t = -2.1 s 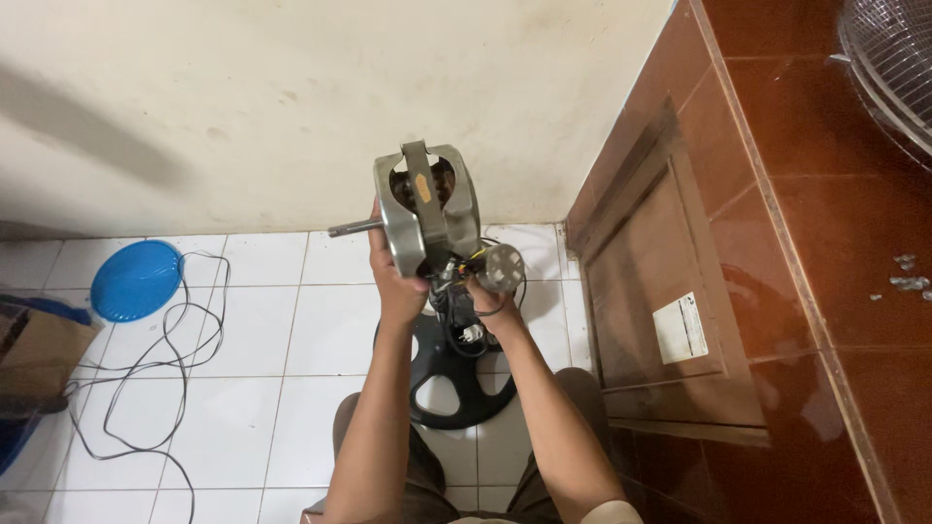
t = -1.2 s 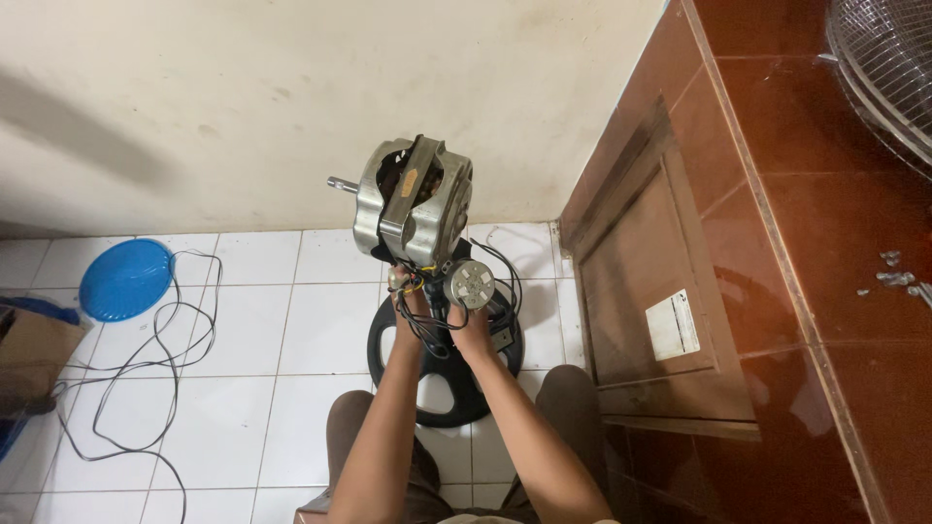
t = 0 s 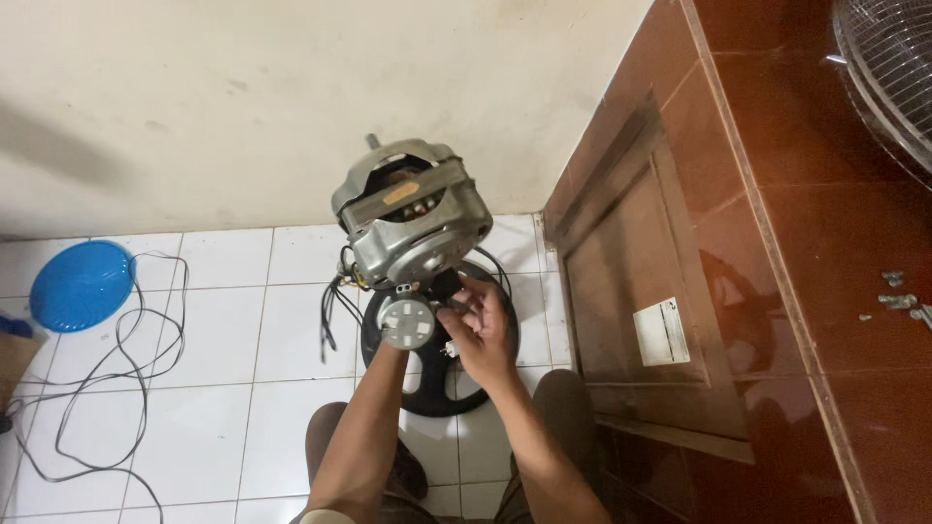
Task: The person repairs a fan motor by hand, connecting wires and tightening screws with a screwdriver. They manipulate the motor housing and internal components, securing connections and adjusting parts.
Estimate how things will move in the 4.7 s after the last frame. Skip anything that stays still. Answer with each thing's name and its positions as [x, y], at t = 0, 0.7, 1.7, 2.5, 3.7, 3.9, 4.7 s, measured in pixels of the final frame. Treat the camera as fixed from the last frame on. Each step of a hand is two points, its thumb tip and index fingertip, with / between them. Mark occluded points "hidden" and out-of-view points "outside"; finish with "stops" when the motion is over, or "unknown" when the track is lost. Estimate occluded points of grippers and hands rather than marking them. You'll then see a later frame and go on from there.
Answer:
left hand: [433, 288]/[429, 281] [441, 296]/[439, 290] [427, 333]/[427, 305] [411, 296]/[408, 286] stops
right hand: [443, 313]/[457, 280] [457, 313]/[457, 290] [461, 292]/[462, 268] [456, 286]/[448, 272] [454, 277]/[449, 276] stops

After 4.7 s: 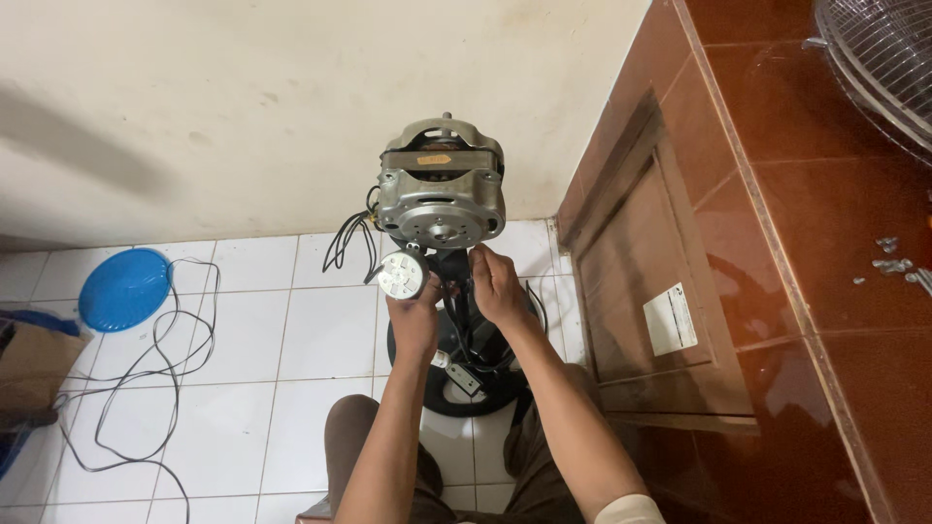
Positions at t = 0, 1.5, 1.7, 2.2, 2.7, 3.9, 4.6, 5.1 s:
stand fan with exposed metal motor: [441, 204] [429, 208] [426, 219] [436, 203] [418, 217] [433, 213] [412, 225] [437, 335]
left hand: [435, 273]/[432, 264] [453, 277]/[453, 273] [459, 275]/[456, 274] [469, 284]/[464, 277] [467, 285]/[463, 272] [448, 294]/[442, 284] [467, 335]/[467, 326] [550, 318]/[557, 320]
right hand: [477, 253]/[465, 256] [432, 280]/[457, 250] [442, 282]/[450, 254] [449, 275]/[449, 269] [453, 277]/[453, 275] [447, 277]/[445, 270] [465, 313]/[481, 287] [562, 301]/[555, 303]

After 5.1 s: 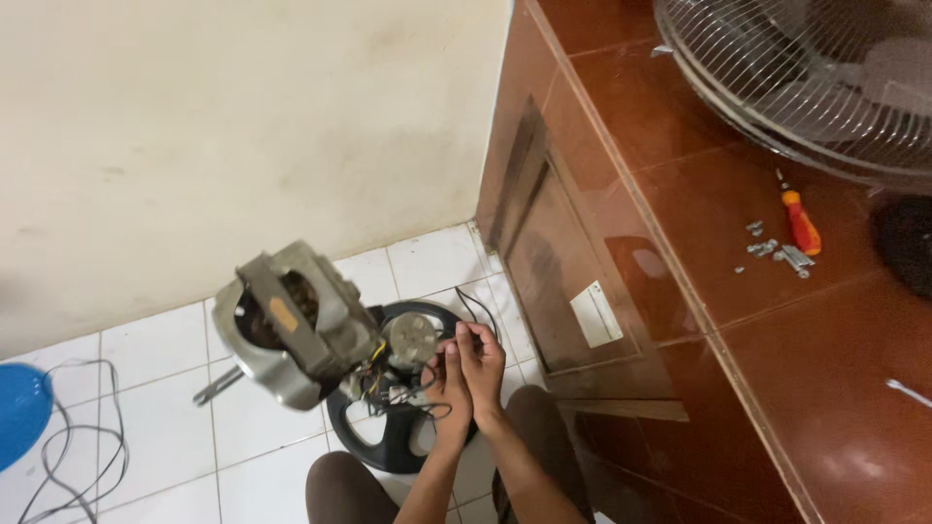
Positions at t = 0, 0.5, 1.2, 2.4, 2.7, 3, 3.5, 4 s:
stand fan with exposed metal motor: [299, 329] [299, 329] [299, 329] [299, 329] [299, 329] [299, 329] [299, 329] [337, 376]
red and black screwdriver: [912, 393] [912, 393] [912, 393] [824, 490] [679, 473] [535, 462] [451, 464] [445, 434]
left hand: [452, 350]/[462, 347] [671, 377]/[671, 381] outside [837, 442]/[838, 460] [679, 419]/[685, 429] [532, 446]/[533, 440] [408, 471]/[403, 456] [390, 424]/[349, 420]
right hand: [461, 329]/[457, 330] [685, 372]/[667, 365] outside outside [741, 506]/[740, 475] [545, 489]/[543, 460] [451, 475]/[451, 451] [449, 470]/[455, 443]

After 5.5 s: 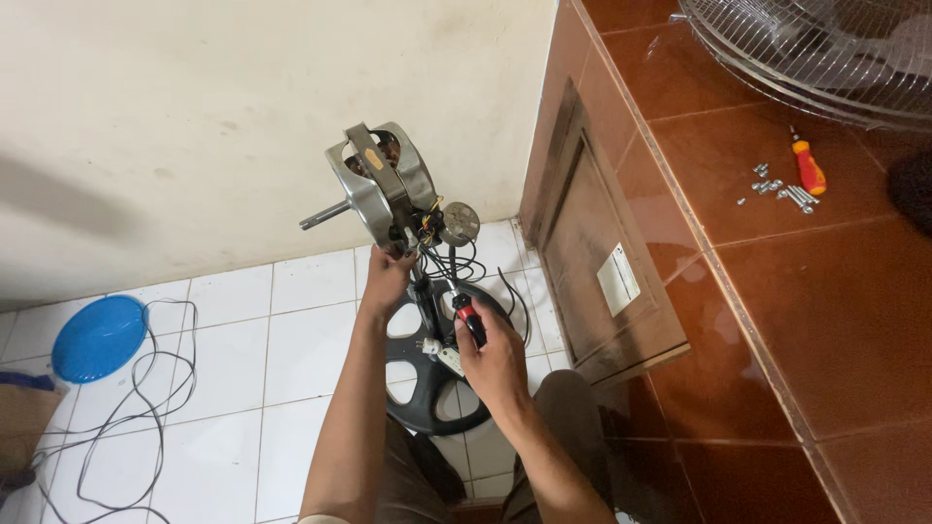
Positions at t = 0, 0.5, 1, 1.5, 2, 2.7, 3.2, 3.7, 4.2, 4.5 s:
stand fan with exposed metal motor: [387, 194] [389, 192] [392, 191] [400, 188] [397, 196] [385, 210] [390, 208] [400, 209] stops
left hand: [416, 254]/[416, 245] [421, 251]/[417, 251] [423, 250]/[418, 241] [409, 242]/[411, 222] [413, 215]/[419, 212] [408, 217]/[405, 216] [405, 217]/[411, 215] [415, 215]/[422, 212] stops
right hand: [459, 321]/[473, 299] [463, 310]/[452, 316] [451, 313]/[467, 307] [469, 303]/[468, 309] [466, 305]/[462, 312] [460, 309]/[462, 320] [477, 297]/[455, 312] [458, 307]/[467, 313] [462, 303]/[450, 318] [474, 296]/[451, 315]

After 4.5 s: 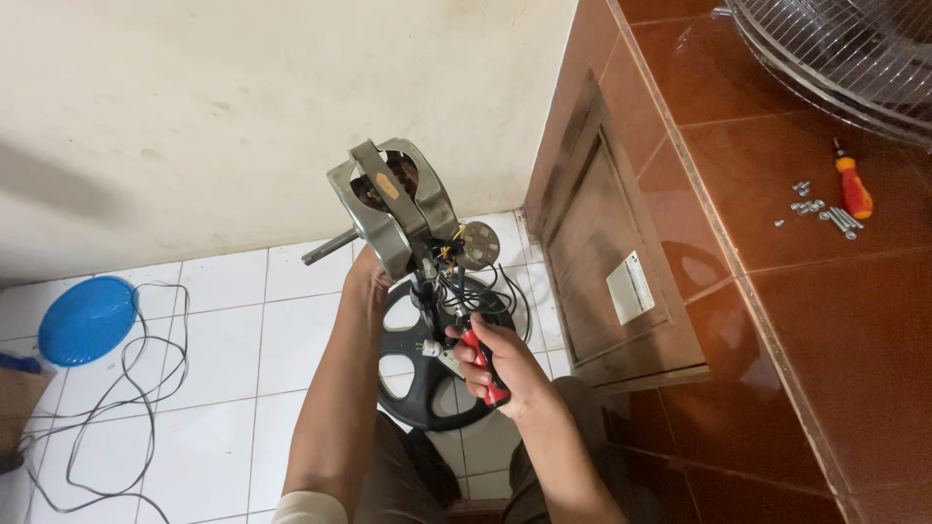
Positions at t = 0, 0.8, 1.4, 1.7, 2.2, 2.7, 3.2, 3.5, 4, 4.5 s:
red and black screwdriver: [467, 332] [460, 325] [455, 308] [458, 312] [458, 325] [464, 325] [466, 333] [467, 347] [463, 330] [458, 320]
left hand: [413, 223]/[419, 219] [402, 237]/[412, 240] [420, 259]/[414, 241] [420, 260]/[417, 250] [417, 260]/[412, 255] [420, 256]/[418, 259] [419, 257]/[418, 251] [414, 257]/[409, 242] [407, 256]/[408, 245] [407, 256]/[410, 241]
right hand: [480, 317]/[454, 336] [475, 314]/[444, 324] [452, 315]/[462, 298] [454, 324]/[448, 315] [457, 316]/[448, 328] [477, 307]/[444, 311] [461, 330]/[454, 329] [457, 353]/[452, 341] [451, 343]/[463, 322] [448, 327]/[460, 302]

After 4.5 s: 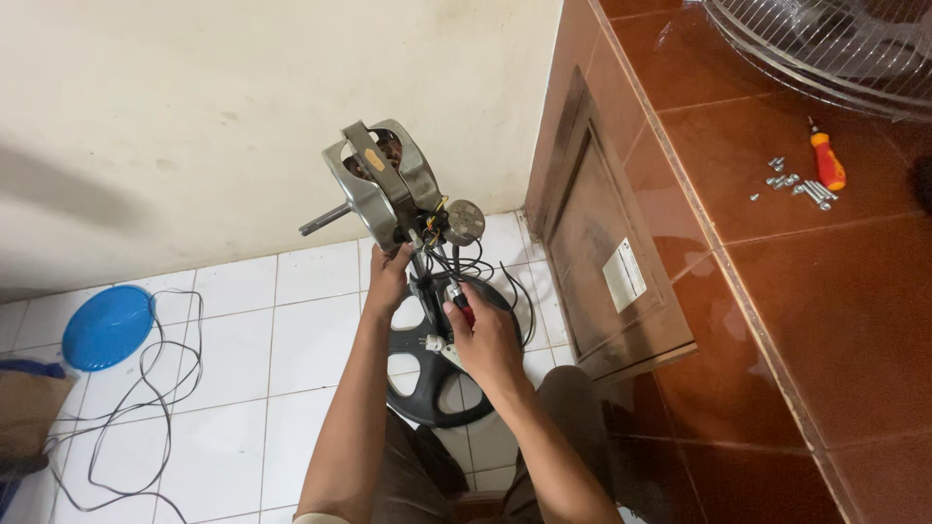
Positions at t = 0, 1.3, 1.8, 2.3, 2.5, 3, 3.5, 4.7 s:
red and black screwdriver: [457, 297] [452, 294] [451, 302] [451, 294] [452, 288] [457, 303] [459, 311] [424, 381]
left hand: [410, 242]/[413, 229] [413, 241]/[414, 233] [412, 241]/[413, 236] [411, 243]/[413, 238] [416, 243]/[418, 242] [415, 245]/[415, 242] [419, 242]/[420, 241] [419, 359]/[427, 366]
right hand: [447, 303]/[459, 281] [435, 297]/[436, 303] [452, 285]/[425, 288] [439, 300]/[455, 293] [444, 297]/[454, 299] [457, 284]/[436, 292] [465, 290]/[435, 300] [469, 353]/[471, 348]

